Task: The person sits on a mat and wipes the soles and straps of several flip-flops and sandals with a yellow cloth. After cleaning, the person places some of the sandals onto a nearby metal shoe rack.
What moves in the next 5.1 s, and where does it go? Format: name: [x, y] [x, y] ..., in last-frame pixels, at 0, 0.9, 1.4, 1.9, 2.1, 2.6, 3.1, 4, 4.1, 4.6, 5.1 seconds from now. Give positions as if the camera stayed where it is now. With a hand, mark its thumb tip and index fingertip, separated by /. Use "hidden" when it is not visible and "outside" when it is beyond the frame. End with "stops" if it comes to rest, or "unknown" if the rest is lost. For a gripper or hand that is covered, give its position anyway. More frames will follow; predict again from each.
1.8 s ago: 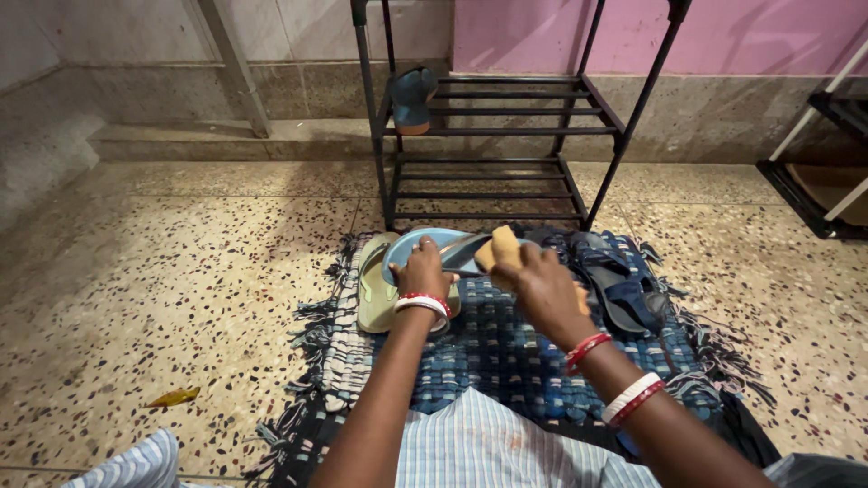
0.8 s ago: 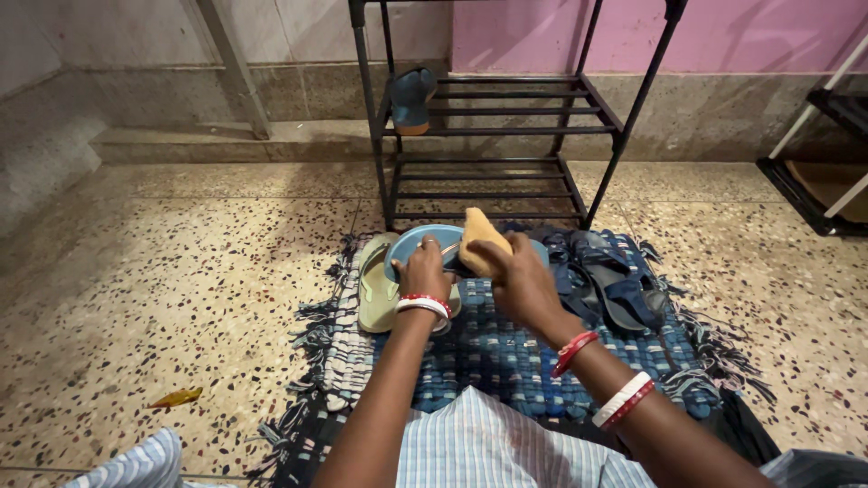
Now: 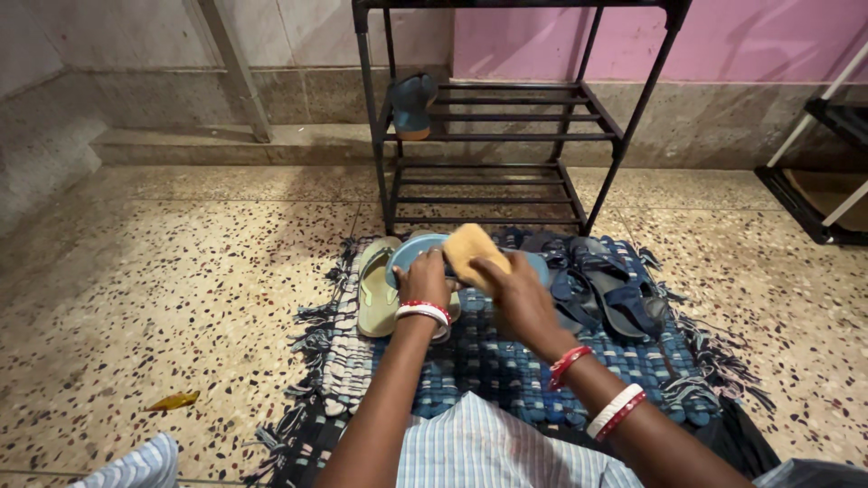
yellow cloth: [473, 253] [519, 256] [474, 243] [503, 231] [479, 245] [530, 244] [500, 254] [516, 256] [519, 254] [474, 225] [536, 248]
light blue flip-flop: [445, 255] [471, 258] [462, 269] [475, 262] [468, 273] [473, 258] [465, 256] [467, 258] [468, 259] [458, 259] [473, 258]
right hand: [504, 298]/[472, 261] [534, 287]/[513, 258] [498, 292]/[473, 251] [528, 273]/[506, 237] [504, 283]/[481, 246] [540, 291]/[532, 248] [516, 290]/[497, 267] [534, 291]/[516, 261] [534, 285]/[521, 256] [501, 279]/[478, 235] [547, 288]/[536, 251]

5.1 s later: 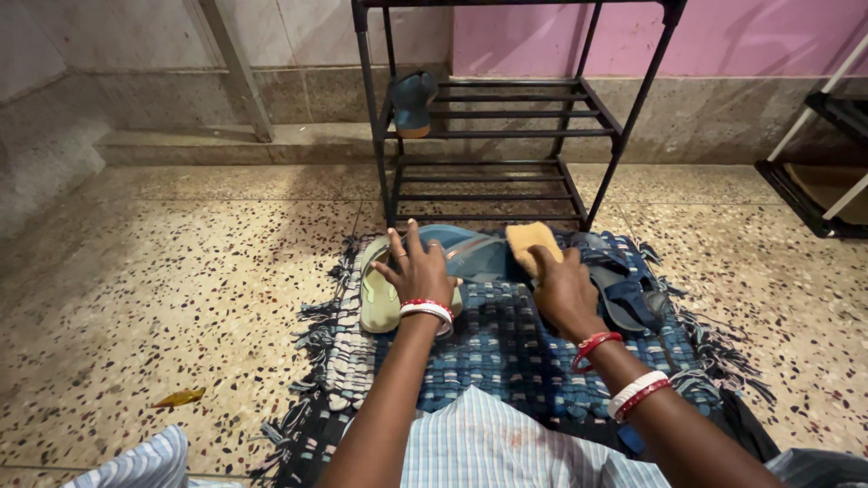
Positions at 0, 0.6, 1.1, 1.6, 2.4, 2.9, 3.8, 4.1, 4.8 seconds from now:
yellow cloth: [533, 244] [502, 245] [465, 239] [525, 226] [511, 232] [514, 249] [528, 225] [470, 236] [479, 236]
light blue flip-flop: [471, 255] [465, 253] [491, 238] [474, 252] [468, 263] [468, 266] [474, 248] [509, 235] [514, 238]
left hand: [459, 282]/[436, 251] [463, 289]/[418, 254] [437, 255]/[426, 234] [452, 286]/[439, 259] [430, 258]/[433, 258] [444, 264]/[445, 260] [443, 258]/[453, 240] [447, 262]/[455, 254] [446, 266]/[458, 259]
right hand: [544, 283]/[533, 247] [522, 285]/[499, 256] [492, 293]/[466, 250] [535, 269]/[524, 232] [526, 277]/[513, 242] [533, 290]/[511, 258] [537, 272]/[528, 234] [493, 286]/[472, 250] [500, 287]/[478, 251]

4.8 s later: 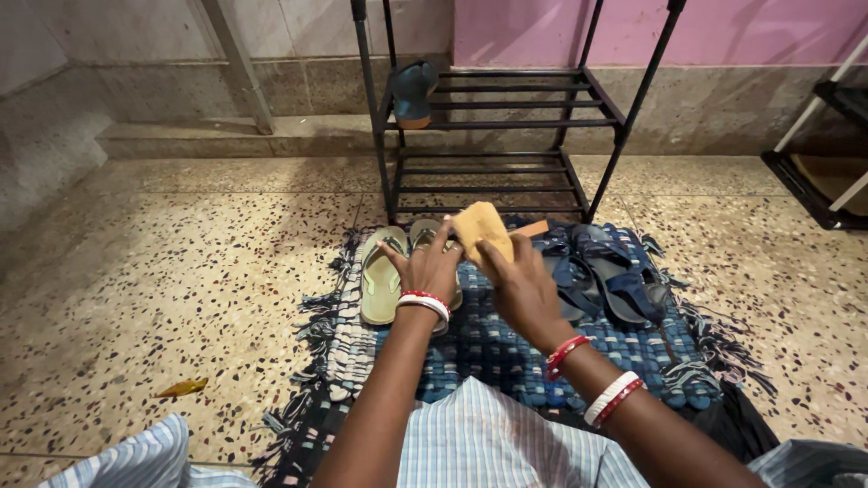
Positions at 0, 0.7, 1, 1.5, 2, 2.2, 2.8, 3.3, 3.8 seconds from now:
yellow cloth: [481, 230] [471, 226] [531, 232] [470, 233] [505, 224] [466, 235] [474, 234] [535, 251] [494, 244]
light blue flip-flop: [517, 233] [518, 234] [480, 253] [526, 247] [481, 265] [531, 258] [467, 264] [473, 250] [464, 255]
left hand: [449, 261]/[461, 254] [448, 279]/[456, 259] [444, 270]/[446, 239] [443, 267]/[443, 244] [447, 280]/[461, 247] [448, 283]/[436, 250] [453, 275]/[441, 259] [464, 271]/[441, 247] [466, 286]/[450, 259]
right hand: [503, 282]/[481, 246] [496, 276]/[471, 236] [541, 273]/[528, 238] [493, 294]/[470, 246] [521, 267]/[504, 227] [496, 292]/[468, 246] [503, 274]/[479, 236] [538, 274]/[534, 251] [516, 291]/[495, 249]

